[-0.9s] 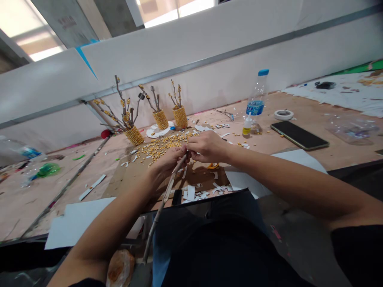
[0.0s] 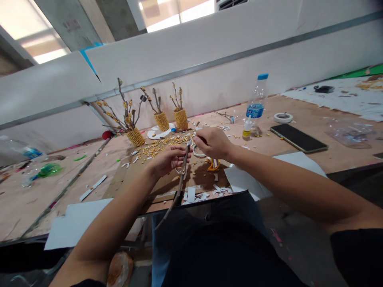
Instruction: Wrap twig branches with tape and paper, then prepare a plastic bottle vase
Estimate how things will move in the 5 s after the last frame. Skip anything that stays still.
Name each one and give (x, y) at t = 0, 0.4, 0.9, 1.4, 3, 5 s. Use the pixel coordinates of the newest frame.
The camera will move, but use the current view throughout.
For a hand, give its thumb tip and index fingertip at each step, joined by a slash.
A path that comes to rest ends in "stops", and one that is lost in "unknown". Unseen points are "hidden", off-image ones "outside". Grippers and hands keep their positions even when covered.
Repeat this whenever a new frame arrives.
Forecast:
long bare twig: (179, 190) (175, 191) (172, 187) (172, 189) (181, 170) hidden
left hand: (188, 154)/(191, 152) (189, 153)/(190, 151) (186, 149)/(189, 150) (187, 153)/(184, 151) (189, 136)/(190, 137) unknown
right hand: (192, 140)/(197, 146) (186, 145)/(192, 153) (190, 143)/(194, 150) (195, 137)/(198, 143) (201, 126)/(201, 126) (190, 156)/(191, 160)

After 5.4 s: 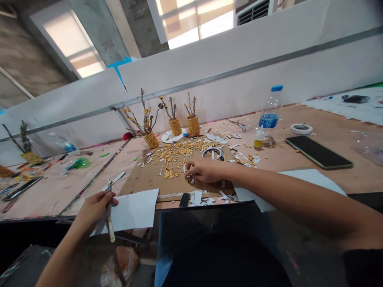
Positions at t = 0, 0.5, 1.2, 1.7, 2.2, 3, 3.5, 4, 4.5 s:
long bare twig: (108, 214) (139, 190) (131, 175) (135, 189) (133, 158) (172, 149) (184, 136) (185, 128) (172, 139)
white paper sheet: (129, 211) (129, 211) (138, 199) (142, 216) (133, 218) (133, 218) (141, 212) (147, 207) (147, 207)
left hand: (119, 194)/(117, 200) (141, 157)/(145, 160) (150, 160)/(153, 160) (145, 184)/(144, 189) (142, 156)/(143, 161) (164, 134)/(171, 142) (144, 196)/(143, 194) (184, 136)/(190, 146) (178, 135)/(180, 138)
right hand: (193, 177)/(186, 180) (195, 176)/(189, 180) (195, 165)/(192, 168) (193, 171)/(184, 173) (191, 174)/(189, 176) (185, 171)/(186, 171) (191, 153)/(195, 155) (193, 144)/(195, 152) (204, 145)/(207, 151)

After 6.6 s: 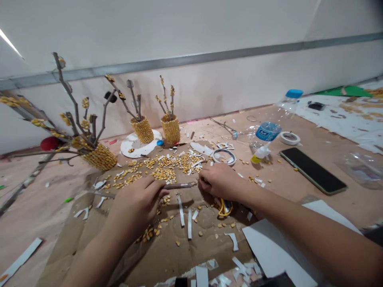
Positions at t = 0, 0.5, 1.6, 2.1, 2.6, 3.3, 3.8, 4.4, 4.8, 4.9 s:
long bare twig: (135, 191) (147, 197) (148, 202) (137, 204) (136, 208) (135, 216) (132, 225) (132, 215) stops
left hand: (162, 189)/(162, 193) (172, 194)/(171, 195) (176, 196)/(173, 201) (166, 190)/(163, 195) (166, 190)/(163, 199) (168, 194)/(163, 203) (170, 194)/(168, 208) (163, 190)/(162, 195) (166, 193)/(162, 198) (166, 193)/(162, 199)
right hand: (204, 180)/(204, 183) (205, 190)/(202, 191) (203, 190)/(199, 188) (203, 173)/(202, 175) (203, 171)/(203, 174) (194, 189)/(196, 192) (193, 191)/(196, 195) (209, 174)/(204, 172) (205, 171)/(204, 175) (207, 170)/(203, 173)

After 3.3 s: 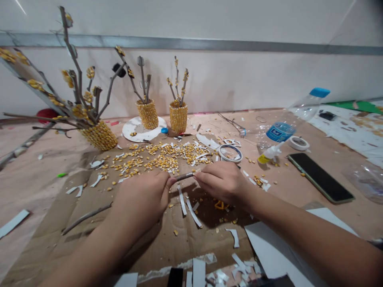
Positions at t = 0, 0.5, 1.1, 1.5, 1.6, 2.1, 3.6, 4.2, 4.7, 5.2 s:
long bare twig: (132, 198) (128, 206) (128, 197) (130, 195) (130, 195) (130, 195) (143, 197) (132, 182) (108, 176) (107, 174)
left hand: (170, 180)/(162, 189) (172, 180)/(167, 195) (165, 175)/(162, 181) (167, 179)/(162, 184) (167, 179)/(162, 185) (168, 181)/(163, 185) (174, 180)/(170, 186) (162, 169)/(161, 168) (155, 167)/(158, 165) (157, 172)/(160, 175)
right hand: (199, 177)/(200, 182) (198, 180)/(200, 185) (213, 167)/(208, 163) (210, 163)/(207, 168) (212, 162)/(207, 165) (212, 162)/(208, 165) (201, 169)/(200, 173) (210, 162)/(210, 167) (201, 167)/(194, 166) (209, 167)/(204, 171)

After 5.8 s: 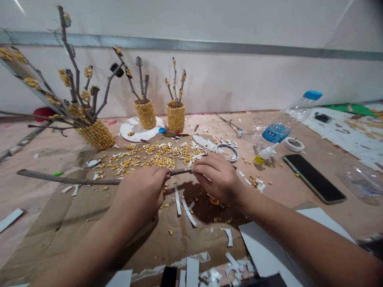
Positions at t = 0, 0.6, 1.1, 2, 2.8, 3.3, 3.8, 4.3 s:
long bare twig: (111, 182) (102, 188) (112, 184) (88, 183) (110, 183) (114, 188) (131, 187) (133, 192)
left hand: (162, 178)/(164, 180) (162, 180)/(165, 183) (161, 182)/(164, 185) (139, 162)/(144, 168) (151, 162)/(150, 169) (158, 168)/(159, 173) (165, 175)/(163, 178) (168, 179)/(165, 184)
right hand: (196, 172)/(191, 175) (197, 173)/(190, 176) (196, 173)/(192, 176) (176, 160)/(177, 153) (221, 169)/(222, 171) (205, 172)/(203, 173) (200, 169)/(198, 172) (199, 178)/(193, 179)

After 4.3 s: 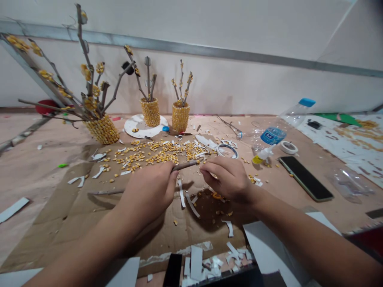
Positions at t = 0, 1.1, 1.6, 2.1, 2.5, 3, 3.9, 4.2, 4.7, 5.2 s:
long bare twig: (141, 183) (137, 194) (129, 187) (122, 183) (119, 170) (114, 177) (111, 188) (107, 191) (112, 194) (116, 188)
left hand: (174, 173)/(170, 178) (175, 177)/(171, 183) (167, 170)/(163, 178) (166, 167)/(163, 173) (161, 167)/(164, 169) (164, 168)/(163, 174) (171, 172)/(170, 178) (172, 173)/(170, 179) (175, 172)/(171, 179) (176, 173)/(170, 166)
right hand: (204, 172)/(199, 172) (197, 174)/(197, 178) (210, 156)/(208, 159) (212, 162)/(210, 165) (211, 162)/(209, 164) (212, 163)/(210, 167) (199, 170)/(195, 171) (200, 170)/(196, 173) (205, 168)/(199, 169) (215, 157)/(211, 159)

